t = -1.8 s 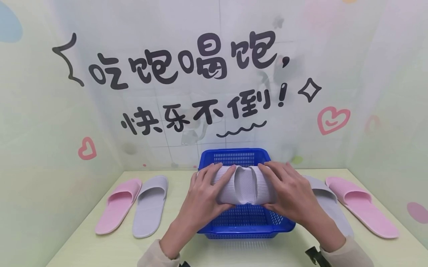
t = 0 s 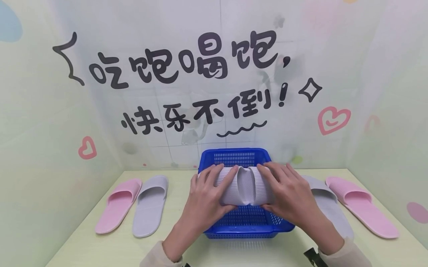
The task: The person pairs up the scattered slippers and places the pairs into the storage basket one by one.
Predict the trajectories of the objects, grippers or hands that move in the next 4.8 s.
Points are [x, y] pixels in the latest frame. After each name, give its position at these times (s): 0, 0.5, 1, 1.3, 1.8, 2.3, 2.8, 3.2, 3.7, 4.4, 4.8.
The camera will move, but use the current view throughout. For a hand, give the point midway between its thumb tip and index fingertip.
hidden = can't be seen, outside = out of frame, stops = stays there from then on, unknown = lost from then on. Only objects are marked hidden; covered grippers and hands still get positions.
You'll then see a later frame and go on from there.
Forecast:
lavender ribbed slipper: [237, 186] [238, 186] [239, 187] [240, 187] [239, 188] [240, 188] [238, 188] [240, 185] [249, 175] [245, 166] [236, 163]
lavender ribbed slipper: [256, 186] [255, 186] [254, 187] [254, 188] [253, 189] [254, 190] [252, 191] [255, 191] [264, 188] [261, 183] [251, 179]
left hand: [232, 188] [233, 189] [233, 189] [234, 190] [233, 191] [233, 191] [230, 189] [231, 188] [196, 157] [200, 176] [199, 180]
right hand: [253, 187] [252, 188] [251, 189] [251, 190] [250, 190] [249, 191] [242, 202] [245, 198] [253, 190] [251, 183] [237, 175]

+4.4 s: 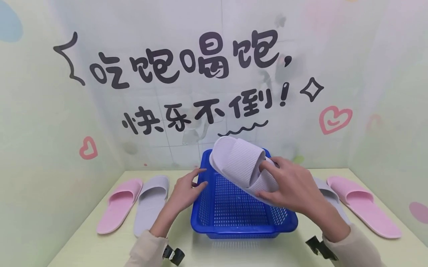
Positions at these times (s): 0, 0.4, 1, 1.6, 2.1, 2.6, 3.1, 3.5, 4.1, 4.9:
lavender ribbed slipper: [246, 166] [237, 163] [234, 180] [226, 189] stops
lavender ribbed slipper: [262, 183] [253, 179] [239, 196] [226, 202] stops
light gray slipper: [332, 202] [332, 202] [332, 202] [332, 202] [332, 202] [332, 202] [332, 202] [329, 208] [316, 215] [312, 216]
left hand: [201, 176] [200, 180] [200, 181] [201, 181] [200, 181] [204, 179] [170, 175] [153, 190] [151, 196] [151, 193]
right hand: [253, 183] [239, 175] [223, 184] [220, 197] [222, 193] [231, 177] [294, 174] [313, 189] [310, 194] [308, 203]

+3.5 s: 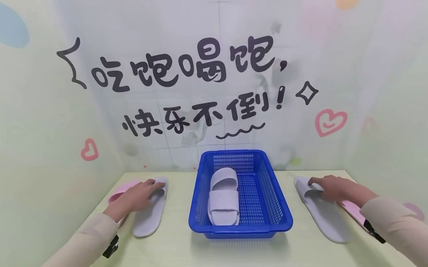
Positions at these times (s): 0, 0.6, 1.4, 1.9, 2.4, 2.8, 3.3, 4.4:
light gray slipper: [151, 207] [156, 209] [157, 209] [161, 201] [153, 184] [163, 169] [196, 160] [210, 165]
light gray slipper: [322, 208] [309, 214] [303, 213] [304, 211] [312, 188] [301, 168] [277, 157] [273, 159]
left hand: [152, 191] [150, 197] [150, 194] [152, 194] [142, 177] [155, 168] [183, 163] [196, 165]
right hand: [309, 190] [305, 194] [303, 203] [302, 203] [313, 177] [307, 169] [288, 163] [283, 168]

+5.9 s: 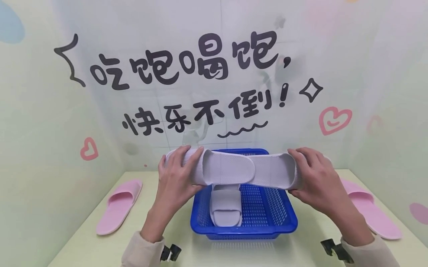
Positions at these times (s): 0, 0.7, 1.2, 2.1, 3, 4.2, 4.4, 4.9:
light gray slipper: [211, 167] [214, 167] [215, 167] [218, 169] [221, 170] [226, 173] [228, 173] [230, 174]
left hand: [198, 168] [200, 169] [201, 169] [205, 171] [207, 171] [214, 174] stops
right hand: [283, 172] [280, 173] [278, 174] [277, 175] [276, 175] [271, 177] stops

